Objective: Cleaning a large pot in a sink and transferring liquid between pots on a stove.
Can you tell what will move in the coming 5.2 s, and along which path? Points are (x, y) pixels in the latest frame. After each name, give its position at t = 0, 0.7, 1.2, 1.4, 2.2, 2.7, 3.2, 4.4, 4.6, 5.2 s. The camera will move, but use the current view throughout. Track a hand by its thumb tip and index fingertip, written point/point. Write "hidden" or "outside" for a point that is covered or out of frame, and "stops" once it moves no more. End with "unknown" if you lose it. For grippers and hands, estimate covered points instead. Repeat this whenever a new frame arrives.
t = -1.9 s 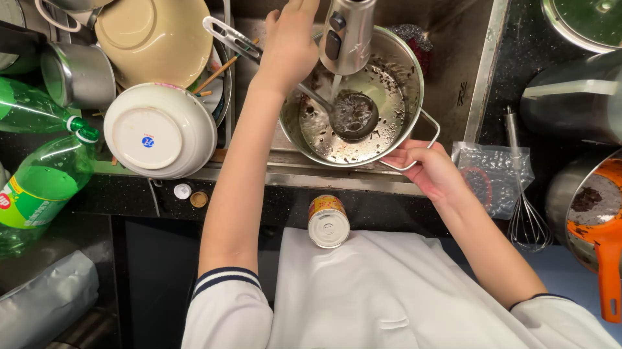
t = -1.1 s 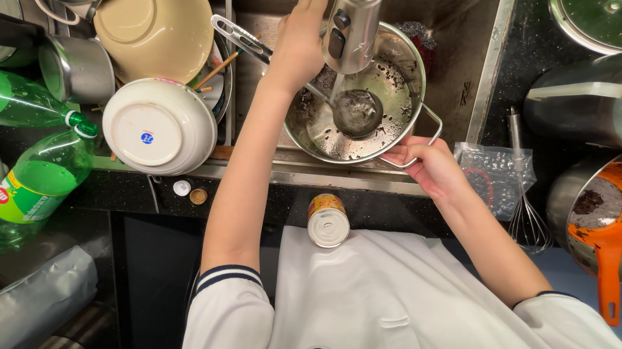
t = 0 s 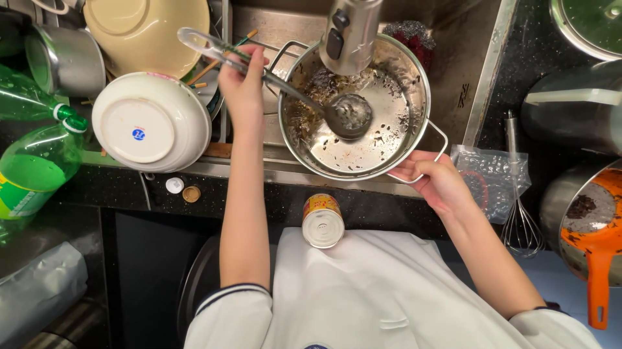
large steel pot with two handles: (354, 107) (359, 106) (348, 88) (336, 102) (356, 99) (350, 92) (363, 92) (363, 75) (361, 89) (372, 96)
steel ladle: (282, 84) (279, 89) (261, 97) (254, 116) (272, 115) (262, 112) (281, 110) (288, 93) (281, 109) (269, 114)
left hand: (261, 52)/(261, 49) (280, 80)/(247, 45) (261, 88)/(249, 55) (251, 109)/(236, 75) (274, 106)/(261, 79) (263, 102)/(252, 75) (276, 98)/(268, 74) (274, 77)/(265, 57) (277, 97)/(276, 78) (273, 105)/(265, 77)
right hand: (416, 174)/(393, 154) (422, 175)/(399, 159) (424, 140)/(404, 123) (418, 147)/(394, 129) (436, 135)/(414, 123) (434, 130)/(411, 116) (448, 131)/(425, 116) (450, 119)/(427, 97) (446, 130)/(423, 112) (459, 139)/(467, 118)

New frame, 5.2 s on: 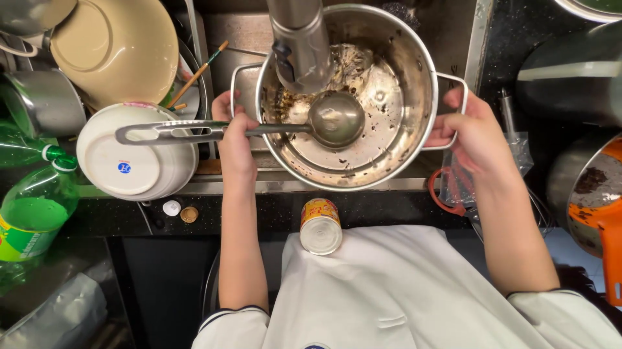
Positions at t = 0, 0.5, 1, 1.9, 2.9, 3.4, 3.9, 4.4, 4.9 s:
large steel pot with two handles: (347, 97) (362, 115) (361, 121) (333, 101) (348, 101) (348, 106) (364, 116) (434, 182) (606, 285)
steel ladle: (248, 130) (260, 140) (263, 149) (239, 143) (256, 142) (254, 144) (257, 157) (295, 199) (472, 258)
left hand: (248, 121)/(237, 94) (256, 130)/(250, 101) (259, 136)/(249, 105) (242, 134)/(225, 101) (255, 132)/(245, 108) (253, 135)/(247, 115) (259, 149)/(251, 123) (305, 189)/(302, 149) (506, 256)/(503, 206)
right hand: (445, 127)/(449, 104) (464, 135)/(475, 134) (465, 149)/(480, 149) (430, 115)/(436, 99) (457, 106)/(457, 88) (457, 76)/(441, 88) (487, 89)/(466, 95) (567, 200)/(546, 196) outside

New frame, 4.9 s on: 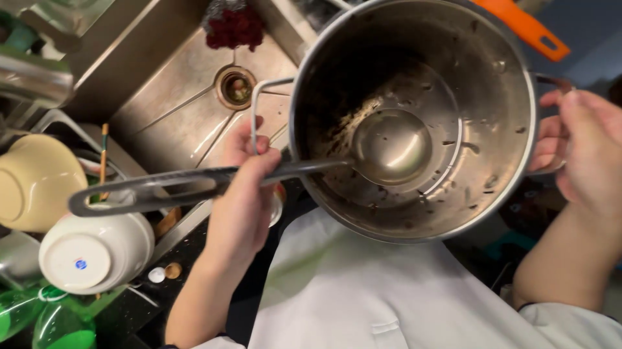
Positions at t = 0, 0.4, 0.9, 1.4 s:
large steel pot with two handles: (413, 118) (526, 90) outside outside
steel ladle: (260, 174) (384, 160) (487, 91) (519, 50)
left hand: (273, 155)/(261, 121) (384, 146)/(367, 118) (478, 77)/(453, 72) (530, 34)/(496, 37)
right hand: (575, 96)/(552, 103) outside unknown

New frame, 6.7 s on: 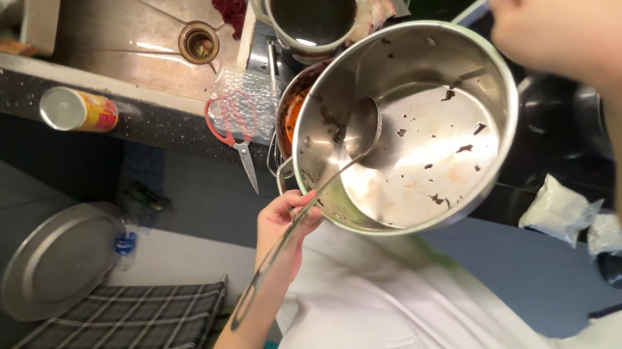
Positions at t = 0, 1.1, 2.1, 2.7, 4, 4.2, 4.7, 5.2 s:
large steel pot with two handles: (404, 129) (475, 150) (479, 53) (455, 59) (498, 56) (507, 62) (504, 62) (507, 57)
steel ladle: (316, 196) (356, 116) outside (431, 41) (562, 38) (547, 60) (592, 50) (615, 40)
left hand: (316, 210)/(314, 203) (400, 137)/(399, 113) outside (436, 55)/(433, 39) (412, 40)/(409, 38) (418, 71)/(411, 72) (418, 75)/(411, 77) (422, 44)/(429, 34)
right hand: (503, 9)/(504, 14) (594, 218)/(576, 237) (606, 67)/(583, 77) (589, 31)/(570, 36) (533, 22)/(527, 17) (516, 41)/(507, 38) (561, 41)/(557, 33) (604, 34)/(603, 26)

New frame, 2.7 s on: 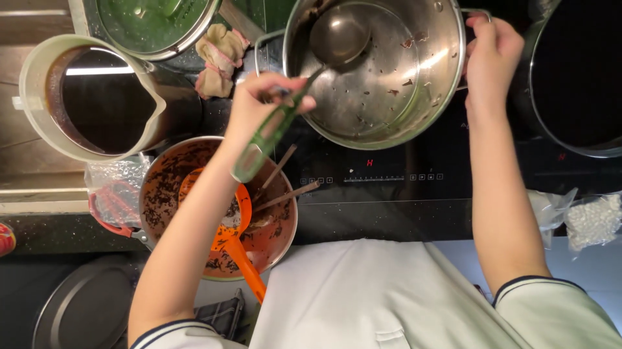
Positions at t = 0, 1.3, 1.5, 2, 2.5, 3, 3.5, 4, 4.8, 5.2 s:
large steel pot with two handles: (374, 61) (390, 73) (399, 79) (394, 80) (387, 79) stops
steel ladle: (301, 90) (424, 62) (409, 93) (459, 67) (471, 59) (478, 61) (474, 69) (476, 81) (447, 107) (288, 187)
left hand: (311, 103)/(304, 86) (287, 91)/(285, 87) (303, 119)/(297, 121) (303, 123)/(298, 126) (290, 99)/(295, 86) (296, 63)/(316, 39) (303, 64)/(324, 42) (304, 61)/(335, 13) (247, 113)/(233, 76) (159, 198)/(122, 179)
right hand: (481, 19)/(468, 25) (390, 52)/(381, 49) (373, 80)/(362, 81) (427, 63)/(419, 57) (460, 54)/(454, 48) (469, 51)/(466, 45) (472, 60)/(469, 54) (467, 74)/(466, 66) (480, 112)/(476, 104) (314, 199)/(305, 192)

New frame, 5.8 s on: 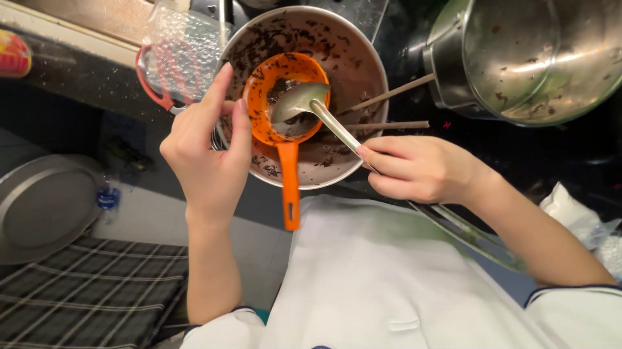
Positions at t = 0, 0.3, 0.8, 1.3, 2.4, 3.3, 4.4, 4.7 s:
steel ladle: (377, 165) (496, 91) outside (565, 125) (593, 126) (367, 153) (308, 174) (318, 166)
left hand: (240, 107)/(227, 71) (277, 85)/(278, 51) (423, 49)/(424, 8) (415, 80)/(413, 16) (419, 74)/(419, 7) (226, 124)/(223, 103) (222, 158)/(219, 146) (225, 158)/(214, 142)
right hand: (383, 171)/(382, 168) (551, 122)/(552, 129) (611, 128)/(602, 131) (541, 112)/(542, 114) (620, 135)/(621, 130) (379, 188)/(375, 180) (304, 188)/(293, 171) (319, 201)/(312, 175)

